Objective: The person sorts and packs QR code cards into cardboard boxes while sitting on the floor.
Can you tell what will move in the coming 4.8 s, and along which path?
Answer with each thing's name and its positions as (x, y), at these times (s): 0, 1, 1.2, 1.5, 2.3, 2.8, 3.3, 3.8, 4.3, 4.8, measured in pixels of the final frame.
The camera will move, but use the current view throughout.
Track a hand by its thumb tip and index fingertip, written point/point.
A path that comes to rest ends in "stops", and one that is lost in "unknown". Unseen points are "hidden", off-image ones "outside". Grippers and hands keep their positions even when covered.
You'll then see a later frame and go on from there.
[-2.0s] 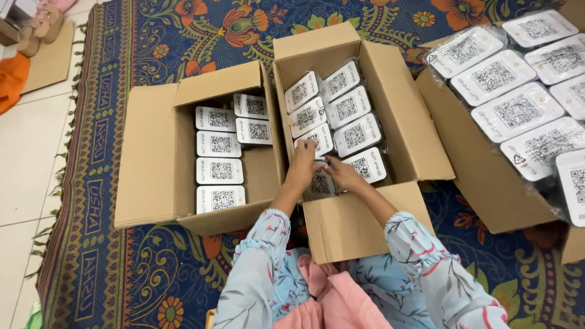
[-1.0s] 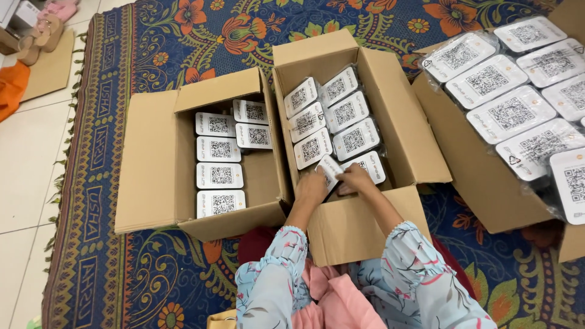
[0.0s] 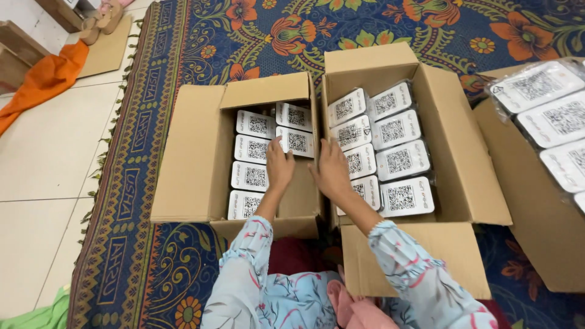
white QR code stand with black base: (295, 142) (284, 157) (282, 163) (285, 162) (296, 168) (297, 157) (359, 132) (375, 96) (381, 88) (381, 88)
left hand: (290, 151)/(279, 137) (263, 158)/(262, 156) (269, 163)/(263, 156) (294, 172)/(262, 157) (290, 184)/(288, 176) (288, 163)/(290, 156) (323, 130)/(323, 107) (320, 138)/(322, 121) (291, 144)/(280, 133) (277, 120)/(262, 120)
right hand: (310, 163)/(325, 140) (299, 155)/(301, 125) (292, 176)/(292, 173) (294, 186)/(291, 186) (299, 187)/(291, 170) (288, 181)/(301, 164) (367, 128)/(360, 137) (363, 109)/(369, 109) (305, 129)/(323, 111) (299, 133)/(320, 110)

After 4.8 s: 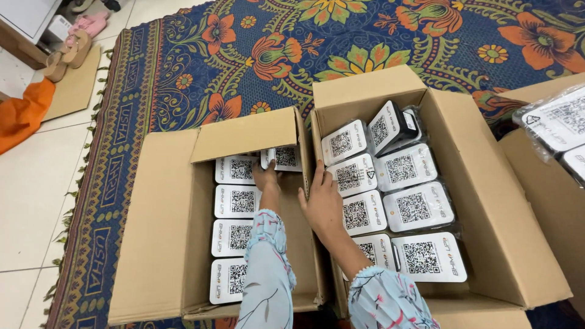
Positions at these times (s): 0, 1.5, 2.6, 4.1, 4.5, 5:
white QR code stand with black base: (282, 158) (402, 161) (410, 186) stops
white QR code stand with black base: (235, 238) (235, 238) (278, 233) (425, 213) (421, 233) (424, 243)
white QR code stand with black base: (231, 280) (231, 280) (231, 280) (231, 280) (231, 280) (260, 286)
left hand: (274, 161)/(257, 161) (380, 189)/(370, 170) (268, 239)/(252, 227) (431, 239)/(453, 215) (321, 235)/(307, 211) (257, 277)/(235, 265)
right hand: (300, 191)/(323, 162) (391, 173)/(392, 179) (292, 264)/(294, 229) (436, 212)/(450, 194) (398, 235)/(446, 222) (277, 284)/(285, 267)

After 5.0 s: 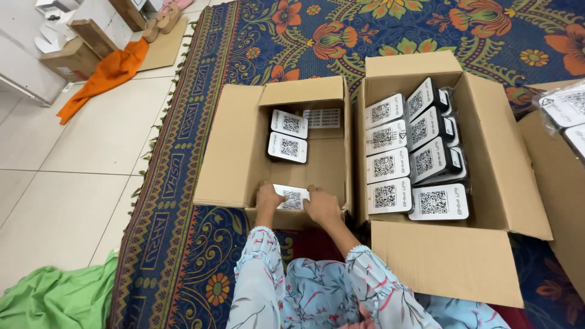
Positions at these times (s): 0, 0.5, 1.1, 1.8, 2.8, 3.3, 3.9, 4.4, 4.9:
white QR code stand with black base: (291, 197) (311, 189) (314, 179) (356, 147) (444, 202) (439, 204) stops
white QR code stand with black base: (287, 147) (287, 147) (287, 147) (287, 147) (287, 147) (287, 147) (307, 157) (321, 179) (307, 180)
left hand: (287, 200)/(270, 188) (304, 204)/(303, 190) (315, 189)/(318, 170) (352, 163)/(369, 155) (379, 190)/(385, 169) (286, 199)/(273, 189) (301, 165)/(286, 158) (314, 192)/(311, 180) (315, 176)/(303, 158)
right hand: (304, 200)/(312, 191) (307, 197)/(324, 173) (304, 194)/(331, 169) (355, 166)/(374, 130) (407, 203)/(442, 174) (320, 201)/(315, 186) (318, 224)/(324, 205) (313, 204)/(326, 170) (311, 187)/(327, 153)

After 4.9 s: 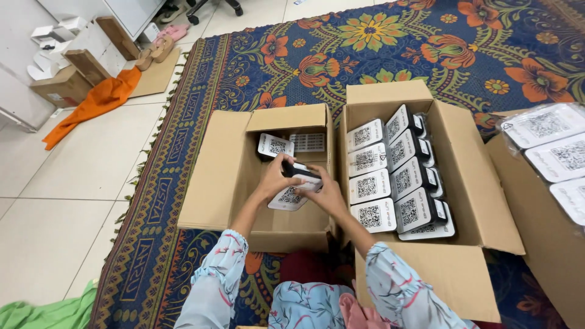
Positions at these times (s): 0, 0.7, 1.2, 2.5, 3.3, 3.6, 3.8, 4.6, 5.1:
white QR code stand with black base: (294, 185) (373, 126) (359, 122) (367, 126) stops
white QR code stand with black base: (276, 146) (276, 146) (272, 144) (300, 159) (380, 162) (375, 152) (367, 156) (382, 155) (382, 155)
left hand: (302, 181)/(291, 164) (338, 132)/(332, 122) (272, 153)/(259, 157) (287, 167)/(289, 170) (349, 166)/(350, 154) (354, 173)/(358, 157) (354, 176)/(362, 157) (392, 181)/(397, 166) (468, 207)/(468, 188)
right hand: (299, 192)/(313, 161) (377, 135)/(397, 127) (353, 135)/(376, 120) (324, 181)/(333, 163) (377, 173)/(375, 176) (363, 166)/(364, 167) (354, 175)/(360, 174) (458, 198)/(485, 186) (485, 213)/(507, 211)

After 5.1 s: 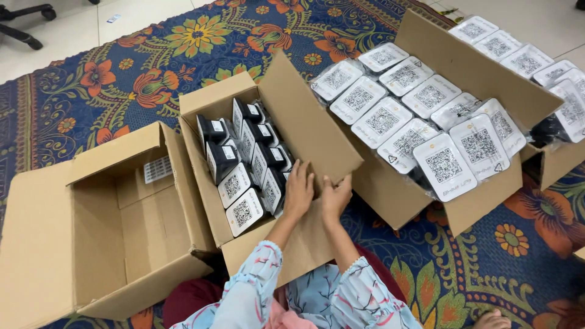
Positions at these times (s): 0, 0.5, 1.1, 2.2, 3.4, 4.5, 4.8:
long cardboard box with white label and tape: (256, 167) (256, 174) (267, 175) (257, 172) (254, 171) (248, 174) (255, 173)
cardboard box with barcode sticker inside: (135, 222) (135, 222) (128, 228) (85, 246) stops
left hand: (312, 177)/(307, 161) (214, 203)/(205, 211) (212, 212)/(224, 221) (229, 177)/(228, 181) (271, 191)/(244, 180) (243, 186)/(230, 171) (226, 160)/(207, 151)
right hand: (325, 177)/(340, 167) (238, 228)/(261, 190) (228, 227)/(261, 186) (255, 231)/(255, 182) (335, 219)/(311, 199) (244, 184)/(248, 163) (237, 182)/(247, 157)

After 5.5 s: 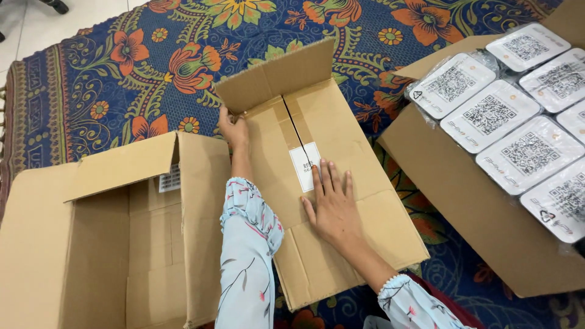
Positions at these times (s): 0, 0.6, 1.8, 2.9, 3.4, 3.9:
long cardboard box with white label and tape: (320, 187) (323, 193) (284, 116) (250, 72) stops
cardboard box with barcode sticker inside: (128, 251) (128, 251) (128, 251) (134, 251) (152, 212) (161, 236)
left hand: (243, 114)/(231, 99) (288, 155)/(263, 130) (250, 93)/(232, 68) (200, 182)/(169, 167) (223, 195)/(213, 206) (260, 238)/(251, 243)
right hand: (304, 198)/(318, 165) (304, 201)/(320, 170) (281, 167)/(273, 145) (233, 170)/(250, 145) (208, 256)/(222, 222) (243, 163)/(234, 155)

